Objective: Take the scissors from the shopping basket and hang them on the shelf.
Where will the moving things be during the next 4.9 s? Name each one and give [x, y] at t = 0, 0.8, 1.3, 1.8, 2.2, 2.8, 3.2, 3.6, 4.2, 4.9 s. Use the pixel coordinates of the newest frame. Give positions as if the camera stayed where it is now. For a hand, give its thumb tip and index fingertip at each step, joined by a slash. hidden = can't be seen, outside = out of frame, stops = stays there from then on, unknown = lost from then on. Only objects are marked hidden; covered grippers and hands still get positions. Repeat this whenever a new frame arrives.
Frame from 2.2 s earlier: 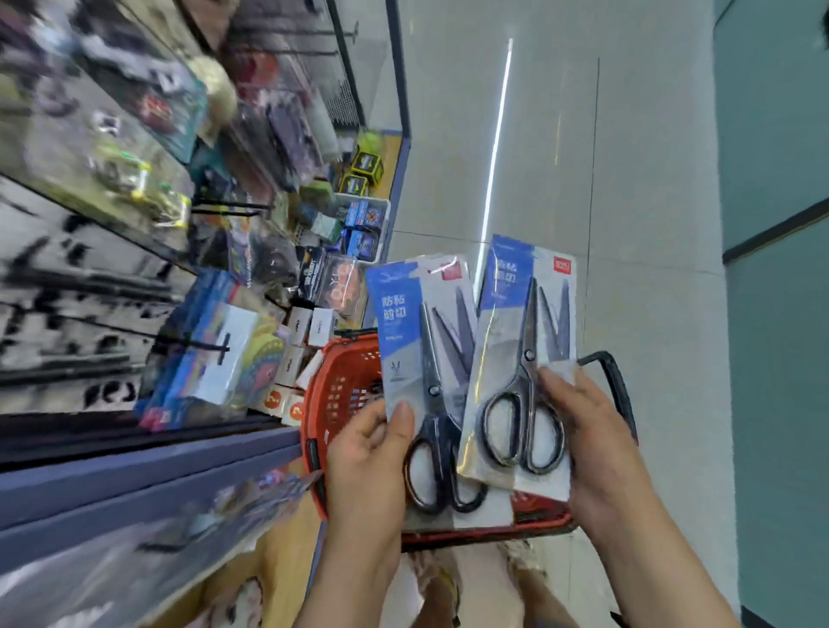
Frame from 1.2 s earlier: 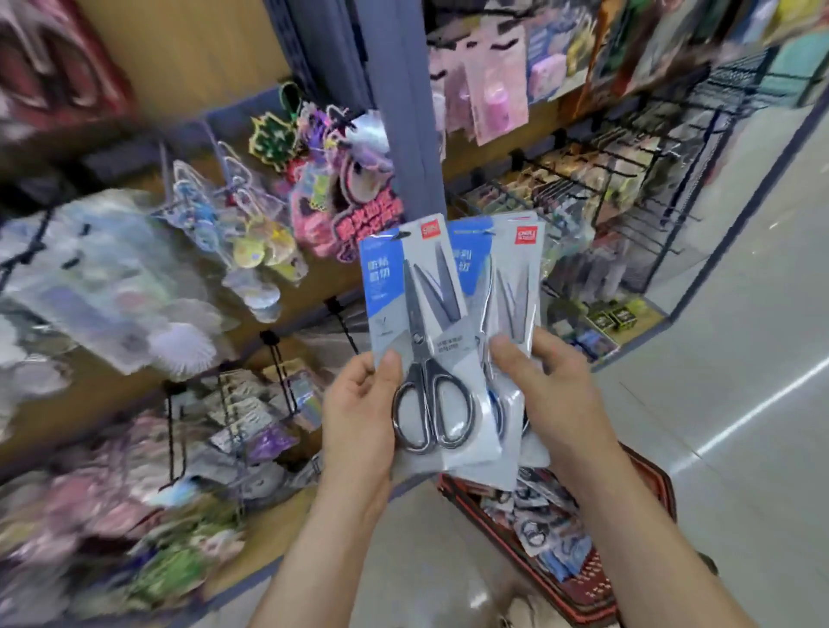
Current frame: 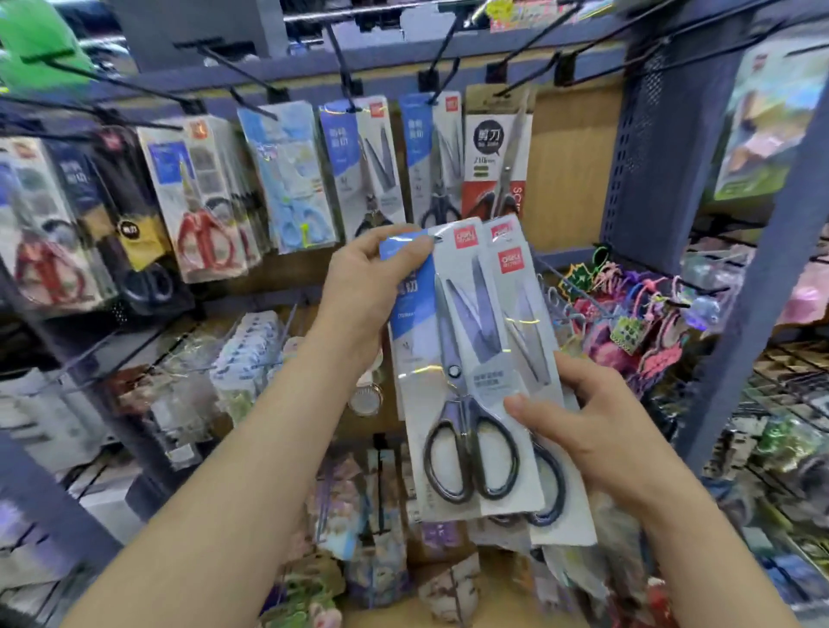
black-handled scissors in blue-white pack: [460, 375] [490, 183] [418, 148] [388, 167] [386, 162] [409, 107] stops
navy-handled scissors in blue-white pack: [538, 388] [556, 238] [566, 213] [496, 223] [472, 225] [484, 218] [462, 227] [459, 203] [494, 163] [452, 172]
black-handled scissors in blue-white pack: hidden hidden hidden hidden hidden hidden [498, 206] [504, 291] [516, 297] [543, 249]
left hand: [425, 244]/[422, 238] [434, 78]/[433, 77] [373, 62]/[373, 57] [333, 72]/[343, 77] [340, 157]/[320, 128] [406, 158]/[406, 156] [393, 164]/[386, 160] [386, 124]/[385, 112] [441, 64]/[450, 64] [430, 198]/[416, 153]
right hand: [507, 398]/[495, 377] [539, 251]/[519, 252] [562, 215]/[537, 221] [482, 216]/[472, 242] [472, 207]/[464, 252] [479, 217]/[462, 219] [466, 259]/[469, 231] [482, 297]/[472, 266] [497, 282]/[484, 255] [524, 254]/[543, 209]

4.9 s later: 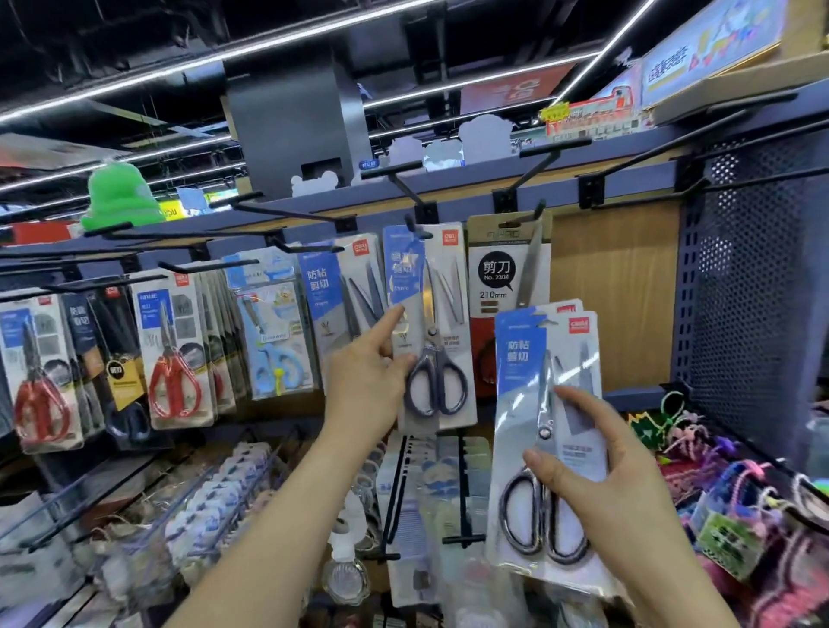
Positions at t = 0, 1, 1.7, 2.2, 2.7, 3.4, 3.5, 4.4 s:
navy-handled scissors in blue-white pack: [430, 326] [423, 306] [423, 306] [423, 306] [423, 306] [423, 306] [423, 306] hidden
black-handled scissors in blue-white pack: [549, 447] [497, 427] [389, 413] [299, 365] [302, 370] [345, 332] [344, 334] [325, 352]
navy-handled scissors in blue-white pack: hidden hidden [467, 418] [382, 397] [375, 382] [440, 380] [434, 384] [420, 346]
left hand: [412, 349]/[397, 297] [472, 432]/[457, 431] [344, 358]/[319, 341] [258, 243]/[269, 244] [284, 306]/[251, 249] [332, 343]/[315, 295] [328, 346]/[312, 304] [402, 206]/[410, 221]
right hand: [523, 450]/[548, 387] [528, 401]/[542, 356] [431, 488]/[427, 483] [342, 429]/[334, 434] [336, 410]/[329, 429] [441, 396]/[480, 326] [437, 408]/[448, 350] [450, 400]/[437, 399]

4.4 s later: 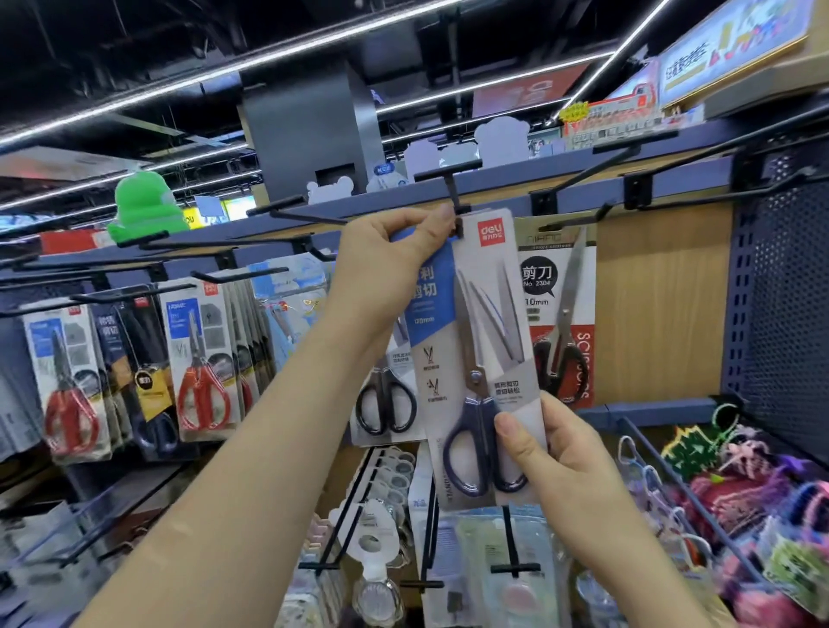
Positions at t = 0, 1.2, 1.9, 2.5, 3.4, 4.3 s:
navy-handled scissors in blue-white pack: [469, 360] [468, 323] stops
left hand: [448, 210]/[458, 226] [479, 518]/[497, 521] outside outside outside outside
right hand: [502, 418]/[487, 416] [576, 494]/[559, 473] unknown

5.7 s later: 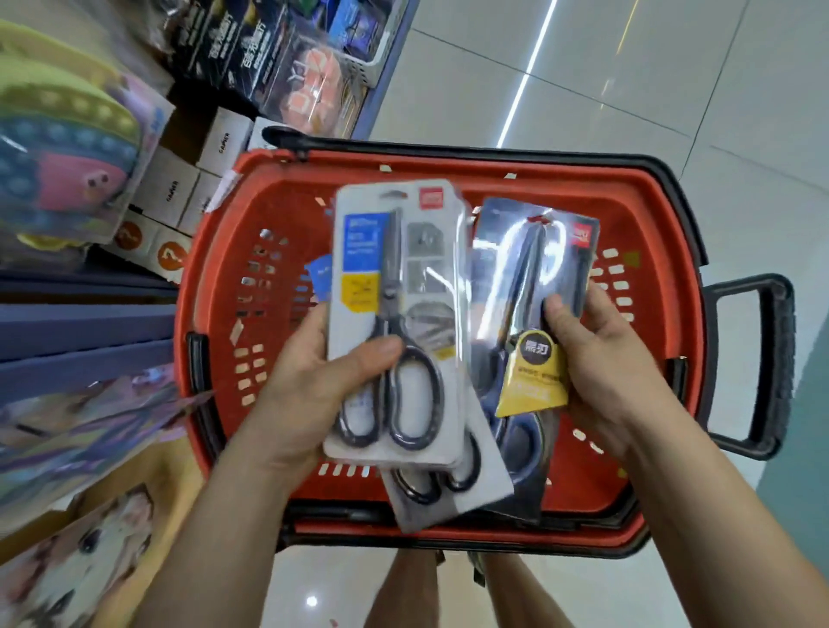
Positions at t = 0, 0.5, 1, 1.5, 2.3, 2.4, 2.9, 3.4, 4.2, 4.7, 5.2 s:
scissors in white pack with yellow label: [395, 324] [396, 331] [365, 410] hidden hidden hidden hidden hidden hidden hidden hidden
blue-handled scissors in dark pack: [528, 350] [487, 269] [598, 194] hidden hidden hidden hidden hidden hidden hidden hidden
large black scissors in blue-white pack: [447, 466] [424, 510] outside hidden hidden hidden hidden hidden hidden hidden hidden
left hand: [398, 355]/[386, 299] [408, 351]/[375, 295] [331, 454]/[291, 329] unknown
right hand: [543, 300]/[533, 272] [427, 312]/[448, 234] [578, 375]/[449, 348] unknown

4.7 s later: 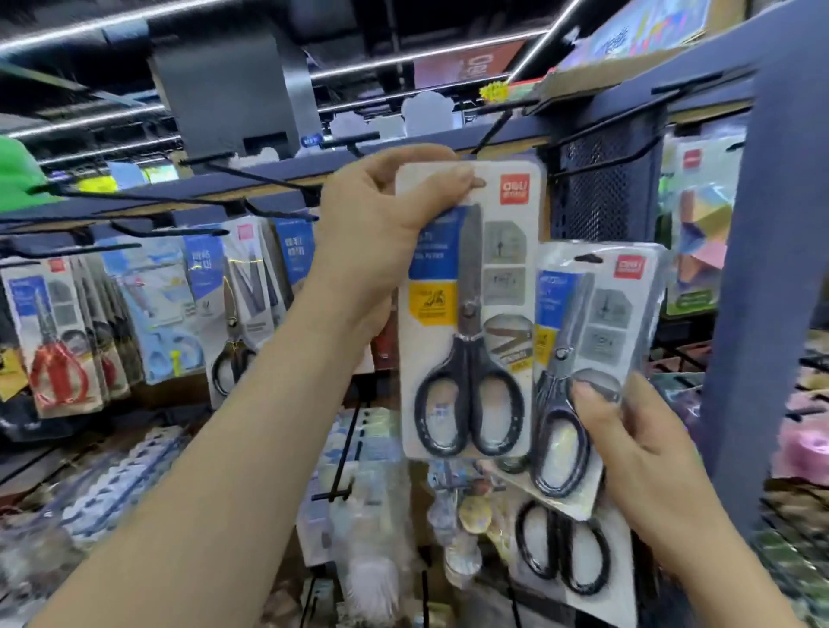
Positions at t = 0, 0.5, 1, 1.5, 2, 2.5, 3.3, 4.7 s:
scissors in white pack with yellow label: [469, 311] [488, 293] [501, 280] [489, 285] [510, 261] [473, 257] [480, 239] [480, 239]
scissors in white pack with yellow label: [576, 369] [634, 363] [639, 370] [636, 361] [622, 360] [570, 352] [509, 388] [498, 287]
blue-handled scissors in dark pack: hidden [570, 296] [576, 300] [572, 295] [564, 294] [519, 297] hidden [577, 298]
large black scissors in blue-white pack: [567, 537] [657, 540] [664, 543] [664, 532] [645, 519] [587, 494] [550, 538] [563, 455]
left hand: [461, 183]/[453, 172] [493, 168]/[479, 157] [488, 147]/[487, 163] [486, 153]/[482, 142] [481, 185]/[458, 158] [452, 240]/[448, 209] [486, 300]/[486, 310] [478, 256]/[434, 193]
right hand: [580, 384]/[563, 376] [656, 391]/[636, 359] [662, 395]/[642, 356] [662, 386]/[646, 347] [642, 383]/[627, 360] [590, 357]/[563, 340] [557, 397]/[513, 383] [562, 388]/[549, 359]

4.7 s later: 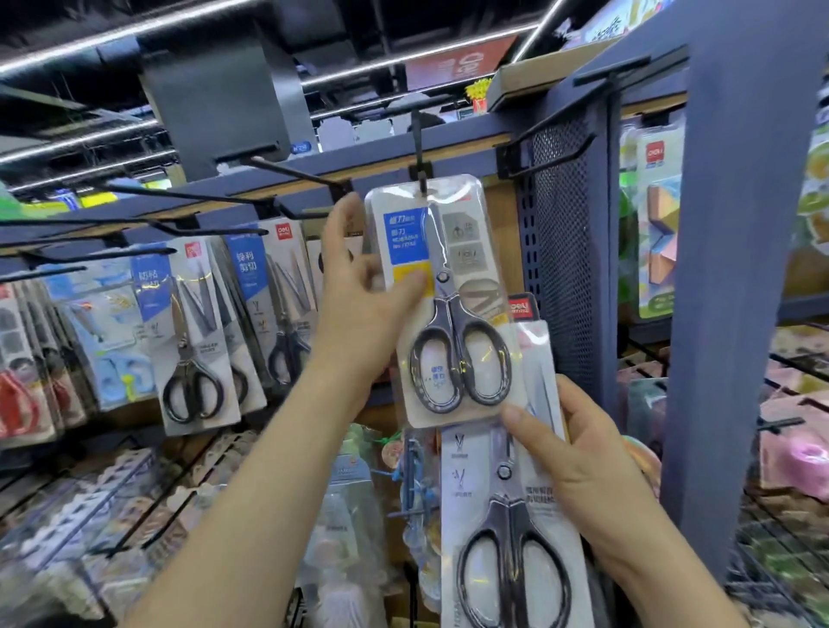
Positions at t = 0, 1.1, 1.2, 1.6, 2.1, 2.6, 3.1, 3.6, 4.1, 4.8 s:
scissors in white pack with yellow label: [443, 300] [436, 256] [436, 256] [436, 256] [436, 256] hidden hidden hidden hidden hidden
blue-handled scissors in dark pack: [522, 311] [519, 317] [498, 320] [445, 468] [227, 548] outside outside outside outside outside
large black scissors in blue-white pack: [508, 486] [499, 478] [479, 484] [375, 507] [131, 615] outside outside outside outside outside
left hand: [418, 269]/[368, 203] [413, 319]/[418, 317] [438, 383]/[433, 378] [348, 470]/[344, 458] [117, 570]/[139, 541] outside outside outside outside outside
right hand: [506, 411]/[496, 378] [508, 424]/[525, 399] [488, 428]/[502, 400] [437, 442]/[419, 423] [250, 530]/[239, 499] outside outside outside outside outside

